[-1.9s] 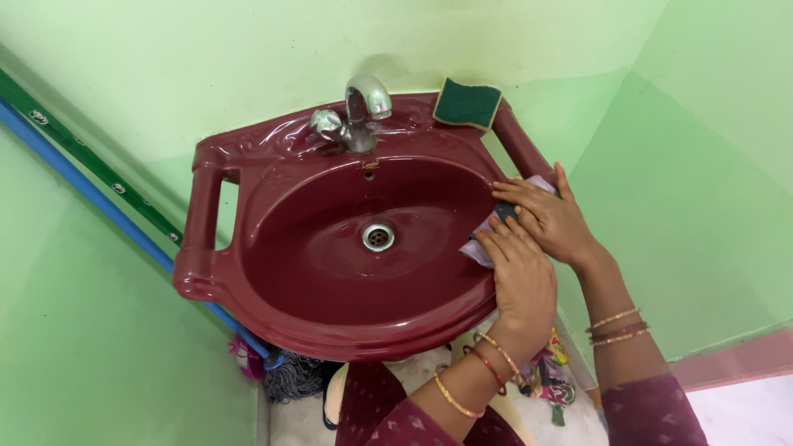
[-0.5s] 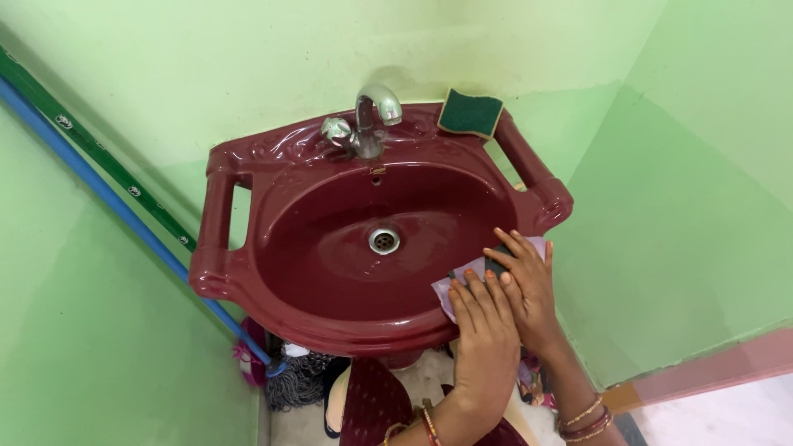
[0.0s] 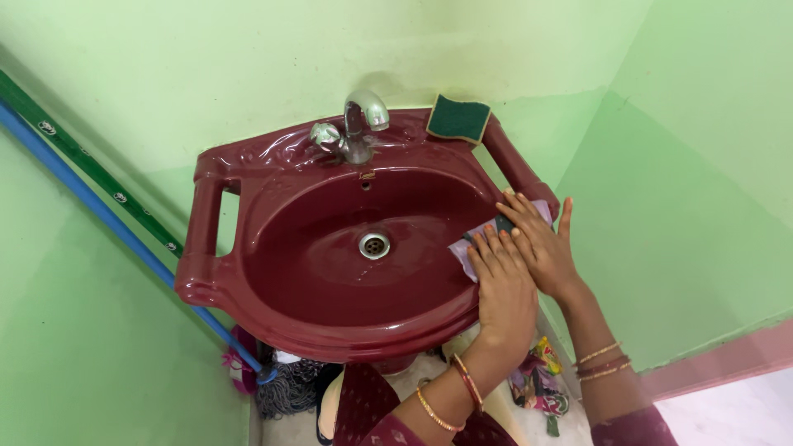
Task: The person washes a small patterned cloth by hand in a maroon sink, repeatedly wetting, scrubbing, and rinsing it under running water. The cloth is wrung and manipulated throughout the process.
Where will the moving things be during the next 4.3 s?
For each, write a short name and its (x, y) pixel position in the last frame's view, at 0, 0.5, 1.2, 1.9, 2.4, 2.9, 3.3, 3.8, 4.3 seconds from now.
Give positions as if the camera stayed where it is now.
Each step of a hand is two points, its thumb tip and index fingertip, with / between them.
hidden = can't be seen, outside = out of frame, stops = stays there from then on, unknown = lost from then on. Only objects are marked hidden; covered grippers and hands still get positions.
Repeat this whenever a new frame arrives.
purple and dark grey patterned cloth: (501, 234) (499, 225) (506, 216) (498, 242) (472, 285) (485, 267) (500, 245) (481, 279) (436, 318)
left hand: (518, 272)/(505, 229) (512, 256)/(494, 222) (514, 244)/(495, 212) (505, 287)/(500, 240) (475, 347)/(483, 292) (500, 325)/(503, 270) (510, 300)/(514, 249) (486, 335)/(497, 287) (431, 358)/(433, 329)
right hand: (518, 228)/(501, 205) (510, 217)/(513, 205) (501, 213)/(495, 195) (511, 239)/(500, 221) (491, 299)/(492, 265) (511, 277)/(505, 244) (526, 253)/(511, 225) (505, 295)/(503, 261) (443, 341)/(452, 304)

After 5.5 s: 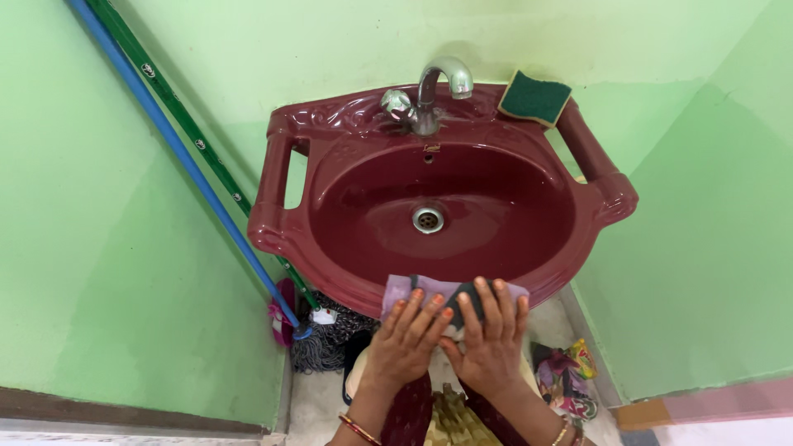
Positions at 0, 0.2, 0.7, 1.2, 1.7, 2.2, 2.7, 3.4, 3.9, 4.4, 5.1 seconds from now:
purple and dark grey patterned cloth: (454, 302) (418, 302) (392, 302) (360, 288) (336, 281) (316, 257) (307, 234) (355, 284) (320, 260) (312, 231) (336, 266)
left hand: (436, 333)/(446, 306) (408, 333)/(409, 305) (386, 334)/(380, 304) (349, 313)/(345, 286) (317, 296)/(325, 277) (294, 253)/(305, 239) (300, 225)/(302, 218) (338, 286)/(347, 270) (303, 248)/(314, 240) (308, 216)/(312, 208) (323, 249)/(330, 244)
right hand: (441, 338)/(462, 295) (407, 337)/(428, 293) (390, 342)/(407, 297) (353, 324)/(365, 280) (332, 319)/(337, 278) (308, 282)/(318, 245) (306, 262)/(313, 224) (354, 318)/(359, 274) (310, 295)/(322, 250) (303, 255)/(316, 217) (330, 293)/(340, 251)

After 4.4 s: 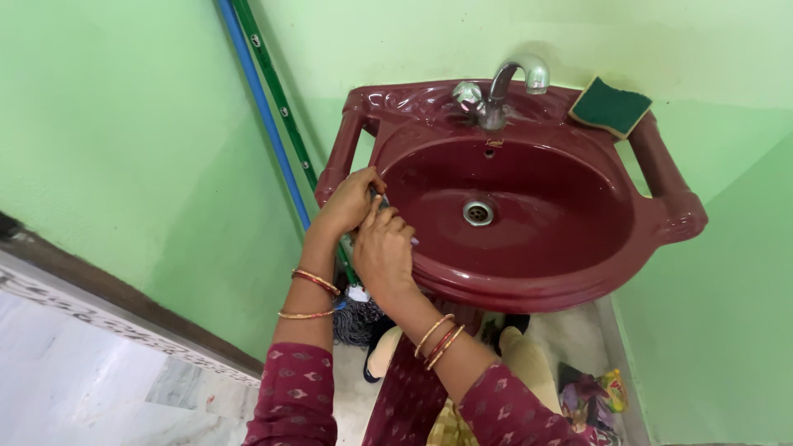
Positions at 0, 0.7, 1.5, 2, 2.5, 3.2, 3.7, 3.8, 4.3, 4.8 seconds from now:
purple and dark grey patterned cloth: (377, 208) (396, 242) (458, 273) (395, 240) (381, 192) (414, 145) (441, 139) (440, 139) (418, 130) (434, 136)
left hand: (374, 194)/(379, 188) (387, 225)/(393, 222) (462, 289)/(455, 254) (390, 245)/(391, 218) (373, 197)/(358, 174) (411, 152)/(401, 126) (439, 146)/(427, 119) (438, 148)/(425, 123) (420, 143)/(402, 123) (436, 146)/(422, 119)
right hand: (366, 229)/(383, 195) (388, 266)/(403, 229) (461, 303)/(466, 260) (397, 265)/(399, 225) (389, 197)/(373, 183) (425, 152)/(412, 133) (453, 144)/(447, 122) (452, 146)/(447, 122) (425, 157)/(426, 128) (439, 159)/(440, 127)

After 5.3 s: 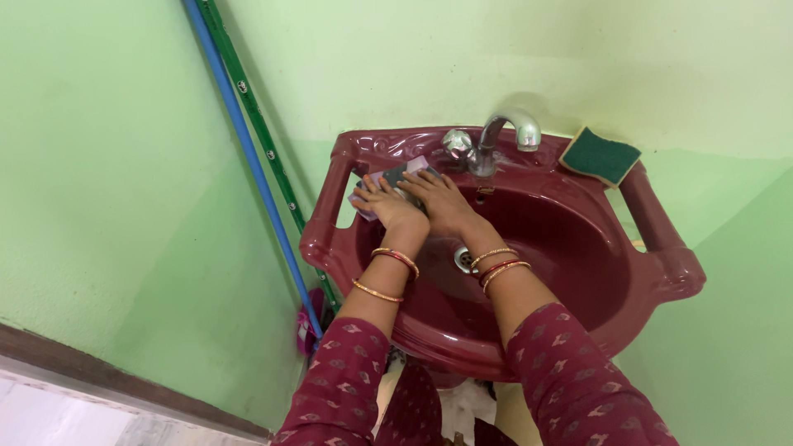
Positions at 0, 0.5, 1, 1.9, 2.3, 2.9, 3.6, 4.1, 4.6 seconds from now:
purple and dark grey patterned cloth: (395, 185) (426, 174) (416, 177) (432, 178) (427, 173) (392, 186) (427, 176) (409, 172) (378, 210)
left hand: (410, 208)/(384, 176) (426, 194)/(407, 162) (421, 191)/(396, 167) (428, 200)/(426, 166) (423, 194)/(418, 160) (403, 211)/(383, 179) (421, 191)/(415, 160) (409, 192)/(393, 163) (397, 230)/(378, 212)
right hand: (410, 230)/(401, 182) (439, 200)/(429, 169) (433, 201)/(422, 170) (443, 193)/(439, 168) (440, 198)/(431, 162) (407, 214)/(392, 181) (441, 197)/(431, 166) (428, 203)/(411, 173) (401, 223)/(389, 210)

